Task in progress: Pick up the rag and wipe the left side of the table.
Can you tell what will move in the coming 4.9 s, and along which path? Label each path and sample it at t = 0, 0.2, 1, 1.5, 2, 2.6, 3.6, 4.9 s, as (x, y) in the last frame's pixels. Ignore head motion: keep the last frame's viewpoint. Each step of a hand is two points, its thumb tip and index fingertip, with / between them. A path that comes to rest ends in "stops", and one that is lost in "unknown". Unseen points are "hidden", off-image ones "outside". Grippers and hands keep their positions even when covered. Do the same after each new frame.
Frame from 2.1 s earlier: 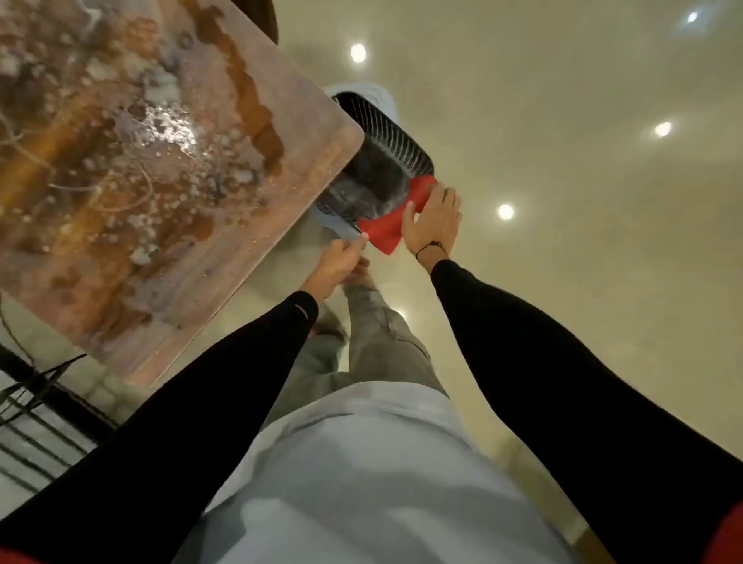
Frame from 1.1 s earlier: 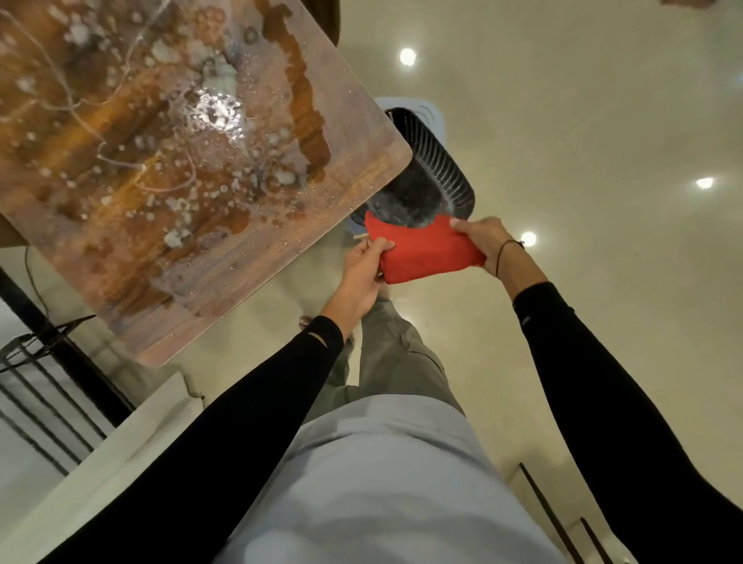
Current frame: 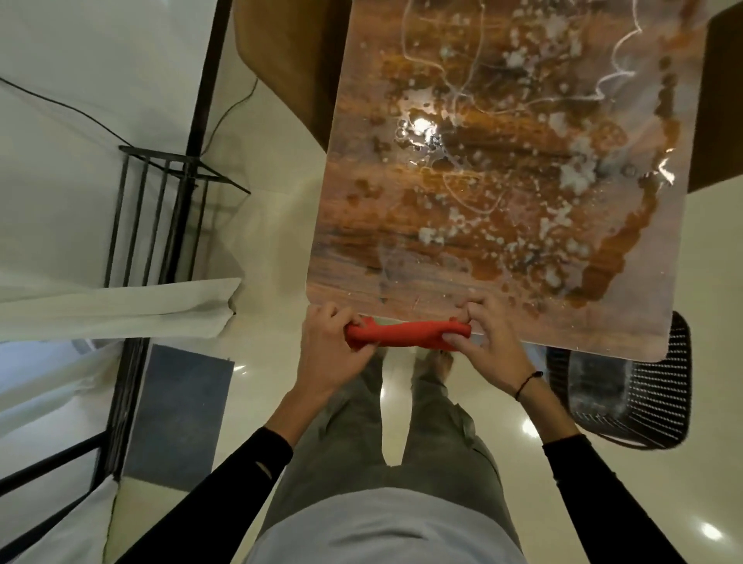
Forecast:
red rag: (407, 334) (395, 298) (374, 213) (344, 217) (359, 210) (389, 284) (464, 227) (379, 244)
left hand: (375, 345)/(360, 331) (362, 300)/(350, 297) (287, 241)/(327, 251) (265, 245)/(316, 254) (270, 244)/(316, 257) (312, 237)/(319, 257) stops
right hand: (447, 337)/(458, 334) (436, 280)/(437, 281) (348, 220)/(340, 198) (317, 215)/(313, 195) (329, 210)/(329, 187) (373, 303)/(351, 287) (443, 217)/(452, 194) (362, 239)/(372, 211)

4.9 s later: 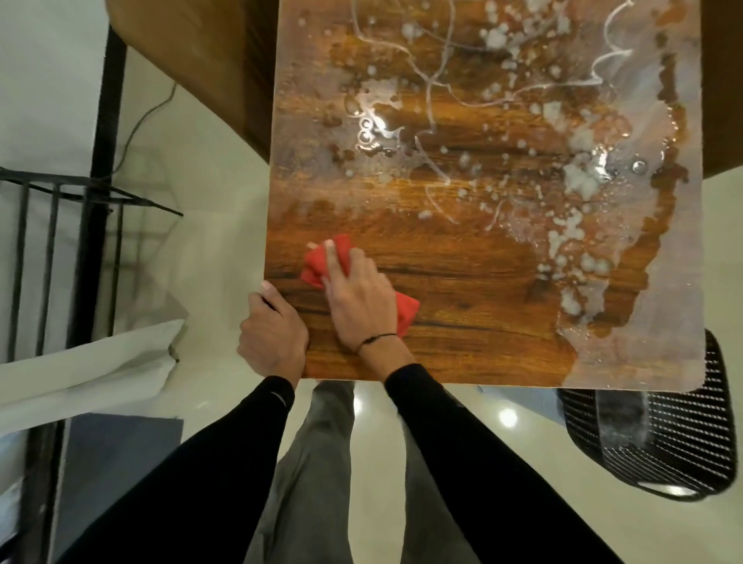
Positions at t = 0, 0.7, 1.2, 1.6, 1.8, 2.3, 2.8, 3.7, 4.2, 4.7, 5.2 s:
red rag: (352, 283) (364, 250) (464, 268) (678, 277) (581, 274) (706, 290) (696, 297) (550, 324) (697, 333) (700, 247) (692, 215)
left hand: (260, 282)/(269, 306) (253, 291)/(270, 308) (386, 277)/(380, 254) (415, 288)/(401, 247) (415, 289)/(399, 245) (417, 292)/(401, 245) (416, 292)/(398, 246) (418, 292)/(401, 247) (447, 298)/(427, 255) (521, 329)/(520, 282) (515, 327)/(523, 278)
right hand: (329, 278)/(338, 240) (344, 241)/(360, 208) (445, 255)/(470, 230) (682, 255)/(710, 246) (569, 260)/(599, 238) (711, 271)/(738, 265) (692, 280)/(718, 268) (536, 315)/(557, 291) (696, 317)/(720, 307) (701, 228)/(713, 220) (688, 197)/(703, 181)

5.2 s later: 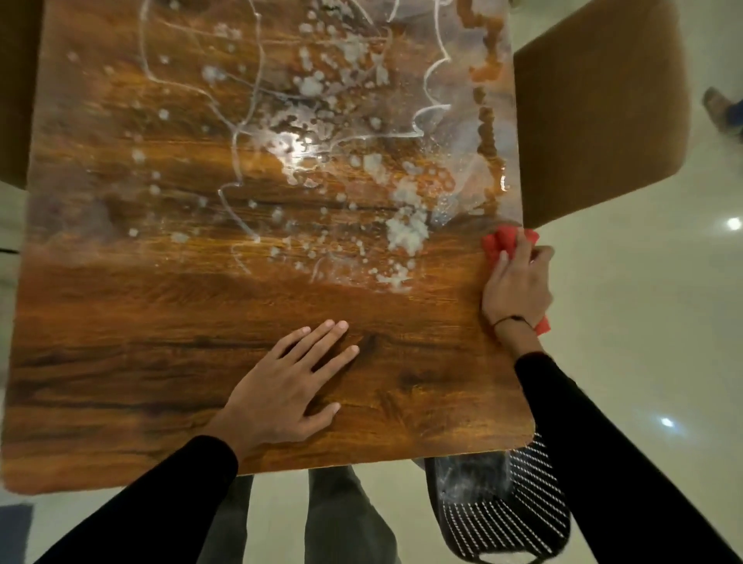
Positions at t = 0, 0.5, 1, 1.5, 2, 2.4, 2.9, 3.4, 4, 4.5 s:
red rag: (514, 267) (468, 235) (446, 232) (411, 251) (317, 249) (239, 240) (194, 233) (197, 203) (94, 206) (42, 213)
left hand: (340, 399)/(351, 343) (330, 373)/(323, 315) (331, 374)/(323, 315) (187, 314)/(139, 273) (180, 315)/(121, 270) (180, 315)/(121, 271) (182, 319)/(120, 270) (66, 311)/(18, 302) (61, 311)/(25, 306) (63, 311)/(30, 306)
right hand: (508, 251)/(523, 234) (458, 221)/(472, 201) (433, 218)/(451, 193) (399, 239)/(414, 210) (300, 242)/(308, 209) (220, 237)/(223, 197) (175, 232)/(174, 193) (177, 198)/(186, 157) (65, 205)/(69, 161) (11, 228)/outside

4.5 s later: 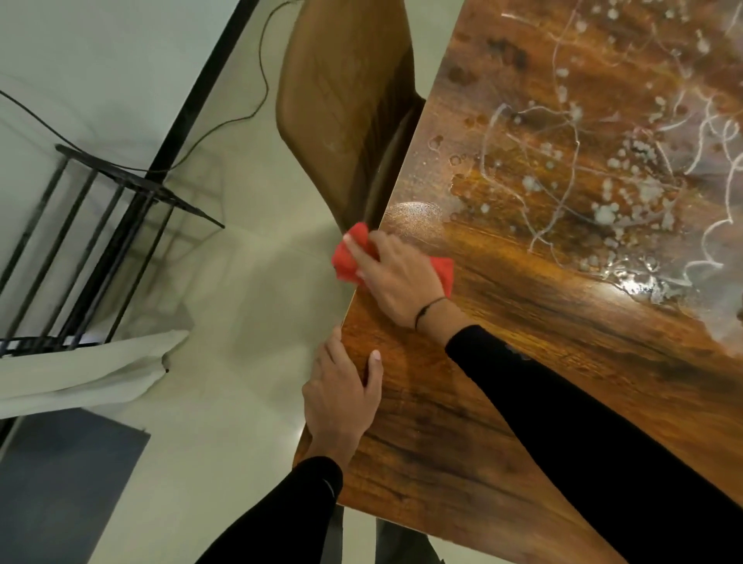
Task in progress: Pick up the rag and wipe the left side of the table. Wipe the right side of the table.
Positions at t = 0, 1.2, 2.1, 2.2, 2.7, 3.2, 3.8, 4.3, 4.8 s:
red rag: (383, 264) (517, 470) outside outside outside outside outside outside outside
left hand: (375, 348)/(336, 327) (272, 427)/(291, 426) outside outside outside outside outside outside outside
right hand: (359, 268)/(357, 230) (540, 433)/(516, 408) outside outside outside outside outside outside outside

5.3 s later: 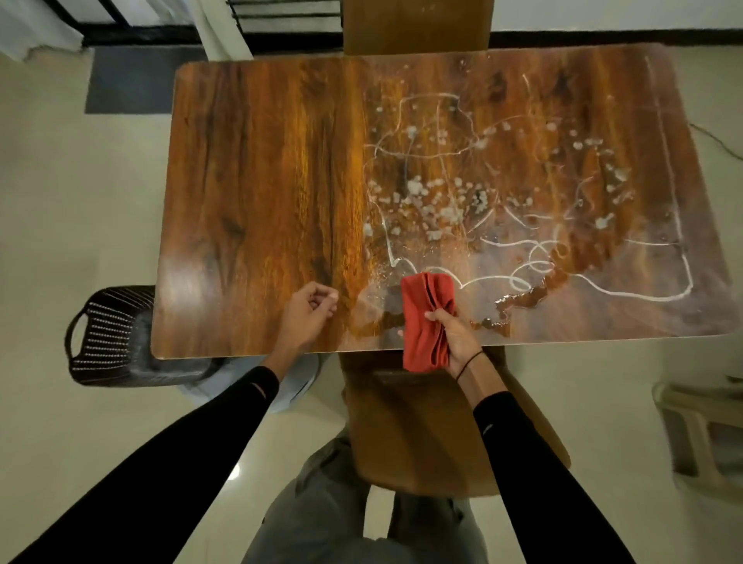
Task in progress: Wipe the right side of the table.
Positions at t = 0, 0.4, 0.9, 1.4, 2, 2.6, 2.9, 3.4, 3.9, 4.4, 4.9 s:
red rag: (426, 322) (413, 289) (428, 240) (421, 240) (410, 256) (405, 290) (357, 298) (453, 285) (521, 271) (543, 274) (515, 288)
left hand: (332, 297)/(336, 297) (341, 280)/(342, 274) (331, 275)/(328, 254) (319, 270)/(311, 249) (285, 274)/(279, 258) (282, 277)/(278, 261) (287, 275)/(278, 262) (386, 282)/(386, 259) (392, 286)/(387, 259) (419, 278)/(413, 253) (424, 278)/(415, 256)
right hand: (421, 316)/(423, 305) (442, 275)/(454, 254) (406, 248)/(417, 213) (401, 250)/(408, 215) (386, 263)/(404, 230) (374, 294)/(406, 268) (339, 325)/(338, 284) (422, 285)/(455, 263) (490, 268)/(525, 250) (526, 284)/(533, 249) (493, 312)/(500, 273)

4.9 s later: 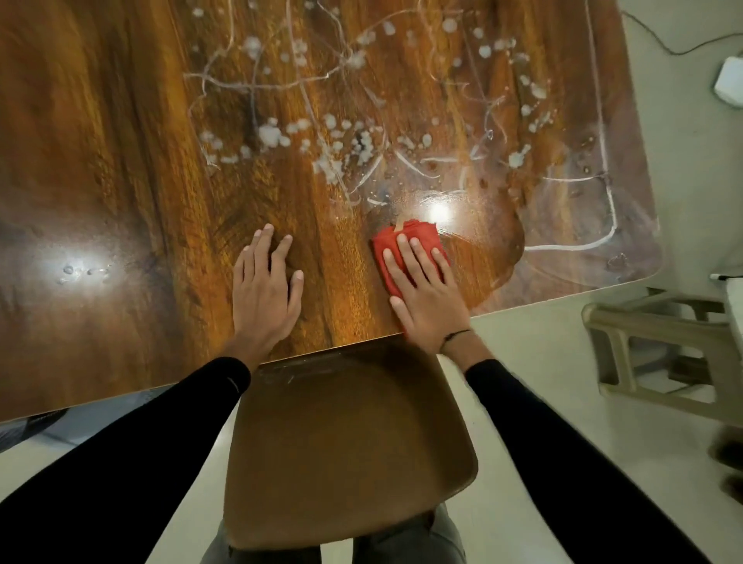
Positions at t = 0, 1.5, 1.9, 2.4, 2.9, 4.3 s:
red rag: (412, 262) (632, 221) (649, 234) (643, 166) (620, 156) (482, 132)
left hand: (295, 266)/(281, 236) (510, 260)/(506, 217) (512, 264)/(513, 219) (507, 266)/(509, 219) (506, 264)/(508, 218) (404, 226)/(341, 189)
right hand: (390, 294)/(391, 245) (606, 230)/(627, 192) (618, 247)/(649, 215) (598, 146)/(638, 125) (585, 160)/(625, 125) (454, 152)/(472, 98)

